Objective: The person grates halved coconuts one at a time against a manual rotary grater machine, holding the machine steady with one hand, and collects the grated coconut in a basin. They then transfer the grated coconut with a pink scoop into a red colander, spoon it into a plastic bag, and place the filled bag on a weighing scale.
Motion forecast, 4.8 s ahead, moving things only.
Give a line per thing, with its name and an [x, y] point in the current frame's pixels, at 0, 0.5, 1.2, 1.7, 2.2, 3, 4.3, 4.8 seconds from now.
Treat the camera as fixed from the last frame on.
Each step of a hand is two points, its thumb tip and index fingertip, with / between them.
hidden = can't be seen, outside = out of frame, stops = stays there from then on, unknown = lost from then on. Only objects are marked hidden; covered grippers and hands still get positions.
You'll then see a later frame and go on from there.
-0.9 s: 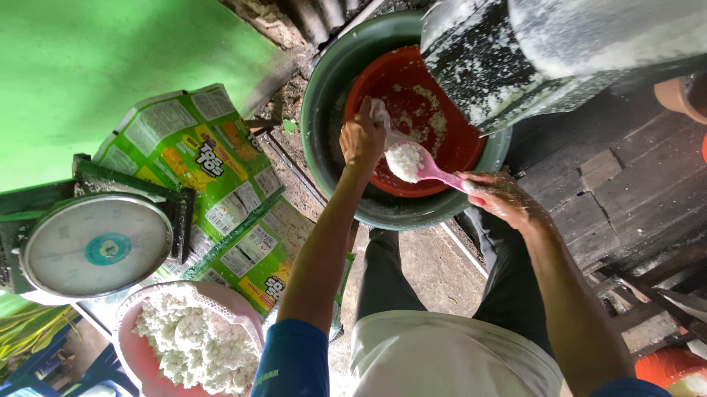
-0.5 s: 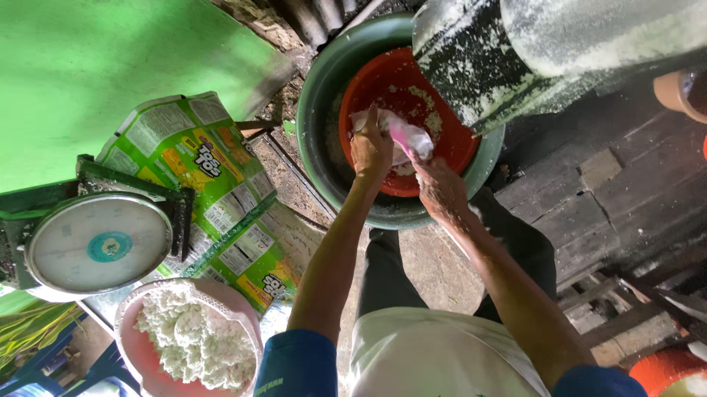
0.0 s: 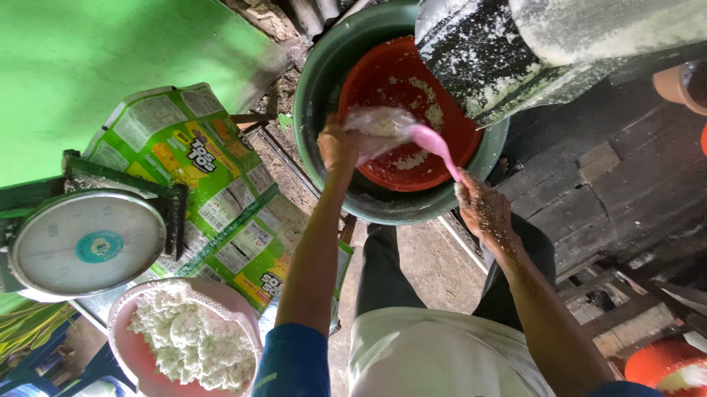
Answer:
pink plastic scoop: [434, 143] [434, 130] [418, 140] [377, 158] [430, 148] [439, 75] hidden [390, 144]
clear plastic bag of grated coconut: [378, 129] [400, 127] [363, 98] [368, 98] [389, 119] [393, 132] outside outside
left hand: [352, 121]/[343, 113] [378, 116]/[377, 101] [324, 97]/[330, 95] [335, 86]/[335, 80] [373, 105]/[369, 92] [356, 112]/[355, 103] outside [282, 248]/[235, 222]
right hand: [458, 187]/[459, 172] [444, 161]/[442, 145] [433, 158]/[432, 146] [397, 171]/[391, 157] [468, 180]/[459, 168] [430, 156]/[458, 130] outside [382, 146]/[385, 150]

